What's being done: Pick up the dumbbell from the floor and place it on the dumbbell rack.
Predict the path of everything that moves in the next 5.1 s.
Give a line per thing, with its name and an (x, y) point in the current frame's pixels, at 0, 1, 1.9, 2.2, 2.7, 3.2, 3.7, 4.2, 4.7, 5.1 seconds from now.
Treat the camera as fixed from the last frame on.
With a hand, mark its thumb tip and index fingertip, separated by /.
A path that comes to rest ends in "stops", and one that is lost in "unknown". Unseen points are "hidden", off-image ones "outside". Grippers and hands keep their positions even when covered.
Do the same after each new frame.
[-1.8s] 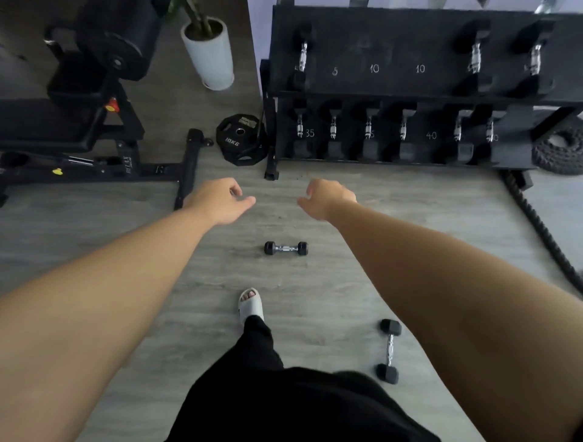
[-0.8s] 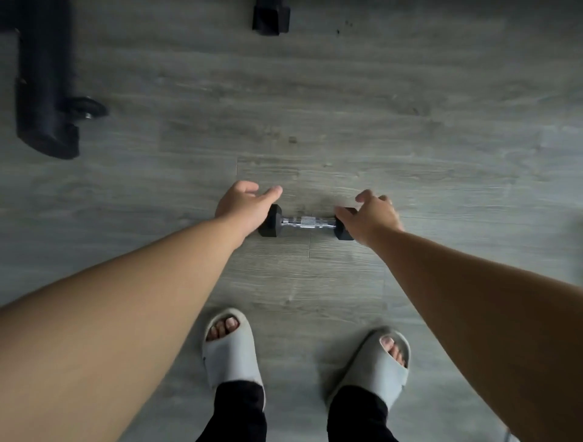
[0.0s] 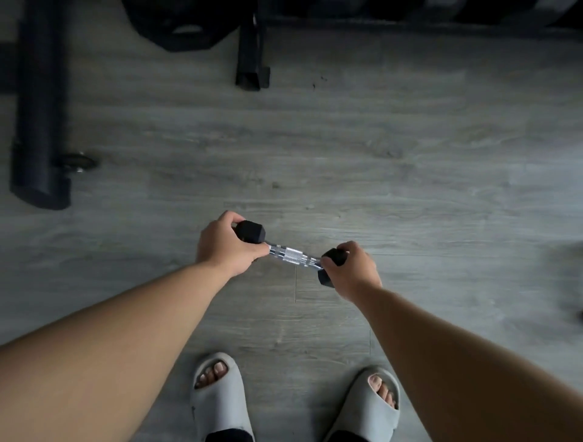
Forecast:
small black hex dumbbell: (293, 256) hidden hidden hidden hidden outside hidden hidden hidden hidden

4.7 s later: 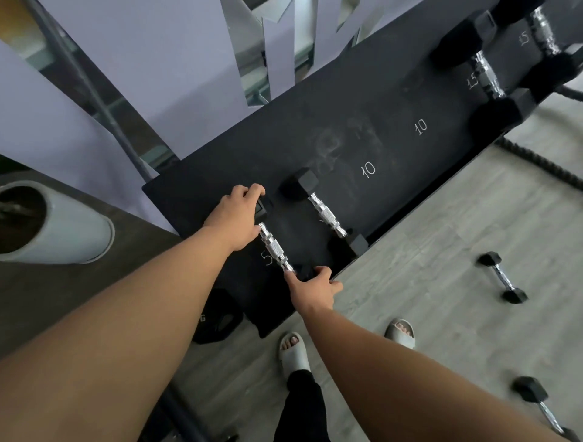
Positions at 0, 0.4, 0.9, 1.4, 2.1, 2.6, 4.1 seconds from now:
medium black hex dumbbell: (275, 248) (270, 253) (299, 216) (376, 156) (407, 146) (402, 148) (413, 108)
left hand: (258, 228)/(259, 194) (252, 236)/(248, 196) (290, 192)/(273, 138) (396, 117)/(376, 72) (433, 96)/(420, 65) (421, 99)/(414, 68) outside
right hand: (289, 270)/(315, 273) (286, 275)/(313, 269) (326, 237)/(353, 236) (416, 165)/(436, 170) (449, 142)/(468, 147) (461, 130)/(474, 138) outside

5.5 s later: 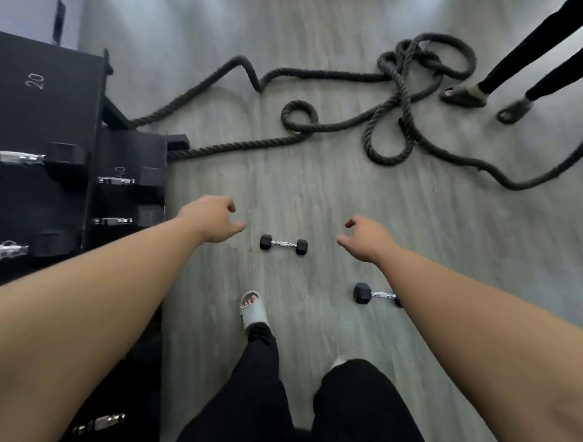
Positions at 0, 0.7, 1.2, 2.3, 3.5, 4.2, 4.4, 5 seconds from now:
small black hex dumbbell: (283, 244) (284, 245) (284, 248) (198, 223) outside outside outside outside
left hand: (249, 222)/(234, 212) (272, 233)/(262, 229) (273, 244)/(265, 236) (163, 229)/(136, 210) outside outside outside outside
right hand: (336, 237)/(346, 226) (298, 239)/(303, 236) (295, 244)/(302, 239) (223, 225)/(237, 212) outside outside outside outside

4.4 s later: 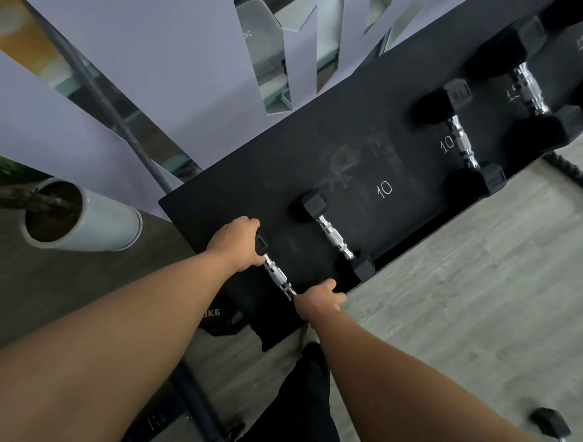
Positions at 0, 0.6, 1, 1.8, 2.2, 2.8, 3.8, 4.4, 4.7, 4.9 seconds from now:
medium black hex dumbbell: (558, 432) (558, 432) (558, 432) (558, 432) (558, 432) (558, 432) (558, 432) outside outside outside
left hand: (265, 258)/(256, 226) (311, 224)/(299, 204) (543, 204)/(507, 169) unknown
right hand: (302, 298)/(318, 299) (369, 255)/(369, 256) outside unknown

